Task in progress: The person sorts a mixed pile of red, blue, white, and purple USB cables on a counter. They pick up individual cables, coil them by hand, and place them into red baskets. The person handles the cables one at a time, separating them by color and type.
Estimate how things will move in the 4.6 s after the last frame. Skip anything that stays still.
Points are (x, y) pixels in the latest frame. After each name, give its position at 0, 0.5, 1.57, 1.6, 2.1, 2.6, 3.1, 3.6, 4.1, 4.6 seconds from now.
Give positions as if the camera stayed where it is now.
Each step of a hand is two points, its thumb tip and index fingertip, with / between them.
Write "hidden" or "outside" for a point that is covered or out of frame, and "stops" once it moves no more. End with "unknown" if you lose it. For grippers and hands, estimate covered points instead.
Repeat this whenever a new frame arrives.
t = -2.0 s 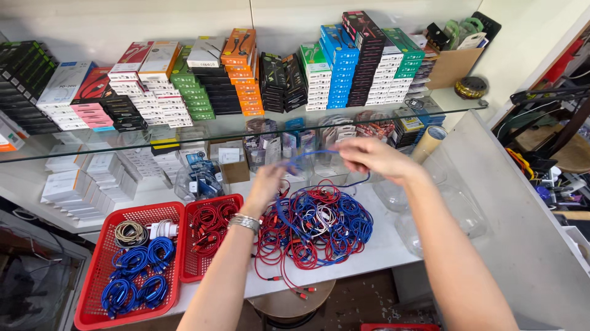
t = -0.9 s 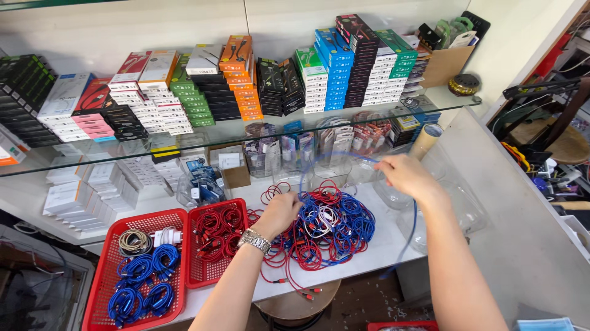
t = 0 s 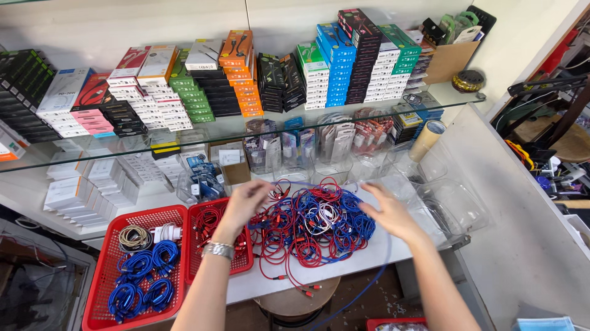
blue USB cable: (355, 198) (321, 182) (300, 189) (297, 191) (302, 199) (294, 202) (286, 178) (302, 196) (292, 212) (280, 191)
left hand: (269, 188)/(274, 189) (300, 200)/(308, 215) (294, 180)/(301, 187) (293, 177)/(300, 183) (298, 199)/(303, 215) (294, 195)/(293, 207) (285, 166)/(297, 173) (291, 183)/(299, 196) (298, 207)/(293, 219) (284, 178)/(288, 183)
right hand: (363, 205)/(363, 185) (357, 169)/(349, 171) (323, 200)/(317, 204) (316, 210)/(309, 215) (337, 166)/(331, 173) (315, 213)/(309, 222) (307, 221)/(301, 230) (331, 188)/(324, 190) (320, 199)/(319, 201) (286, 227)/(284, 217)

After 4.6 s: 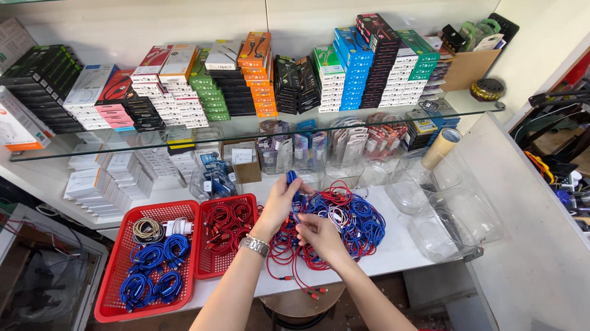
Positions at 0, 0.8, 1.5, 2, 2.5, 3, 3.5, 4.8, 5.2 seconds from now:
blue USB cable: (294, 191) (317, 209) (315, 212) (315, 210) (310, 203) (281, 194) (211, 235) (167, 283) (167, 283)
white USB cable: (336, 216) (336, 216) (336, 216) (336, 216) (336, 216) (336, 216) (336, 216) (336, 216) (323, 220)
left hand: (299, 179)/(302, 184) (313, 216)/(317, 202) (305, 210)/(317, 198) (304, 204)/(315, 197) (309, 202)/(303, 198) (279, 189)/(278, 183) (204, 235)/(204, 227) (252, 217)/(252, 213) (294, 208)/(294, 205)
right hand: (299, 227)/(296, 218) (317, 210)/(317, 206) (330, 207)/(320, 205) (335, 201)/(319, 202) (311, 204)/(311, 201) (293, 194)/(289, 190) (224, 225)/(224, 226) (268, 220)/(271, 221) (333, 223)/(341, 220)

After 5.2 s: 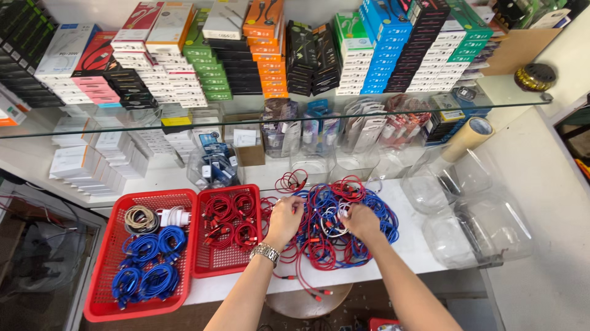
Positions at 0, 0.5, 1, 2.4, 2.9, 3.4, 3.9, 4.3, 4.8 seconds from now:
white USB cable: (334, 221) (355, 213) (337, 204) (372, 180) (359, 189) (347, 216) (357, 191) (325, 216) (334, 199)
left hand: (302, 205)/(301, 201) (342, 206)/(344, 203) (308, 191)/(315, 192) (329, 218)/(332, 226) (342, 204)/(335, 206) (306, 192)/(321, 196) (300, 214)/(309, 219) (255, 188)/(261, 187) (274, 170)/(278, 164)
right hand: (342, 219)/(350, 216) (360, 212)/(361, 213) (366, 207)/(365, 208) (405, 145)/(396, 149) (377, 155)/(367, 158) (390, 185)/(394, 178) (393, 182)/(383, 188) (427, 216)/(422, 221) (372, 211)/(359, 218)

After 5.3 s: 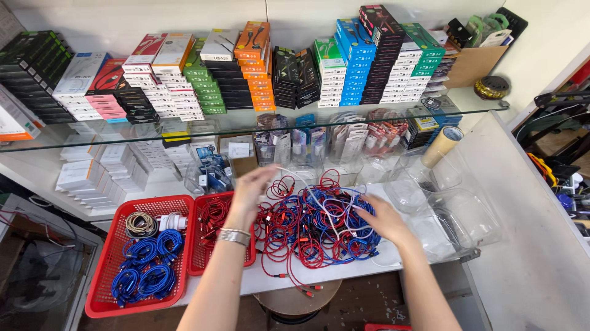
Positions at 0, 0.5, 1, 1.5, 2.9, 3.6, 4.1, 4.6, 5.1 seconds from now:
white USB cable: (318, 198) (310, 169) (305, 180) (281, 206) (280, 182) (278, 191) (293, 206) (293, 194) (293, 196)
left hand: (274, 173)/(276, 169) (287, 183)/(298, 187) (291, 202)/(297, 207) (269, 172)/(278, 177) (283, 160)/(287, 164) (282, 169)/(286, 174) (291, 197)/(297, 200) (289, 190)/(284, 186) (291, 191)/(295, 185)
right hand: (357, 210)/(362, 197) (324, 166)/(319, 174) (318, 174)/(315, 182) (297, 219)/(293, 227) (294, 215)/(285, 214) (284, 230)/(276, 230) (302, 191)/(301, 192) (311, 197)/(313, 193) (298, 201)/(297, 200)

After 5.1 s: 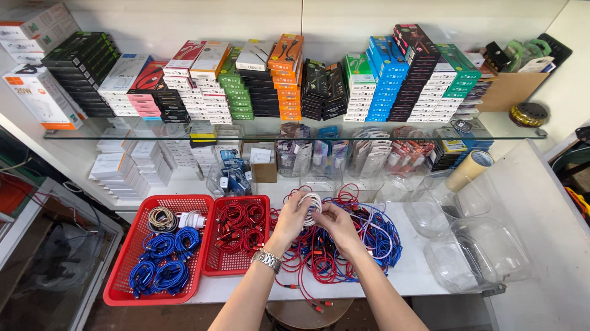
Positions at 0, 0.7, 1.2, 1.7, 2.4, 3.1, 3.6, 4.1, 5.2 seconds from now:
white USB cable: (310, 208) (296, 209) (256, 215) (176, 227) (158, 218) (163, 222) stops
light purple USB cable: (378, 234) (378, 234) (378, 234) (378, 234) (378, 234) (378, 234) (381, 204) (337, 219) (322, 203)
left hand: (308, 202)/(312, 197) (288, 207)/(291, 199) (246, 210)/(249, 206) (165, 228)/(164, 227) (164, 223)/(151, 212) (300, 202)/(299, 199) (361, 208)/(358, 190) (327, 182)/(333, 199) (263, 187)/(281, 197)
right hand: (314, 214)/(313, 212) (299, 218)/(304, 200) (268, 209)/(264, 202) (190, 227)/(191, 217) (178, 218)/(180, 207) (335, 216)/(338, 206) (391, 175)/(386, 181) (359, 223)/(358, 212) (356, 187)/(351, 188)

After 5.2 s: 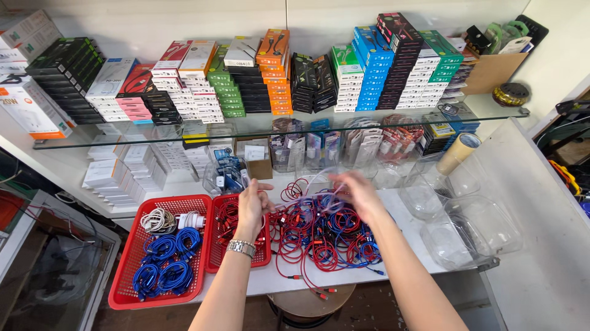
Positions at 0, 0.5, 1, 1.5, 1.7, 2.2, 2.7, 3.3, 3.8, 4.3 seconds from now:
light purple USB cable: (313, 193) (337, 213) (337, 212) (333, 188) (336, 191) (340, 188) (321, 181) (318, 172) (308, 171) (294, 191)
left hand: (253, 181)/(272, 190) (244, 201)/(224, 199) (342, 219)/(333, 207) (333, 191)/(330, 197) (302, 190)/(307, 195) (301, 182)/(301, 185) (281, 187)/(286, 196) (274, 197)/(288, 200) (302, 223)/(296, 230) (266, 172)/(282, 177)
right hand: (344, 174)/(340, 176) (405, 164)/(401, 165) (393, 159)/(386, 162) (348, 196)/(342, 201) (372, 193)/(366, 197) (344, 182)/(342, 181) (330, 176)/(328, 164) (346, 160)/(343, 164) (331, 149)/(325, 149) (299, 204)/(296, 206)

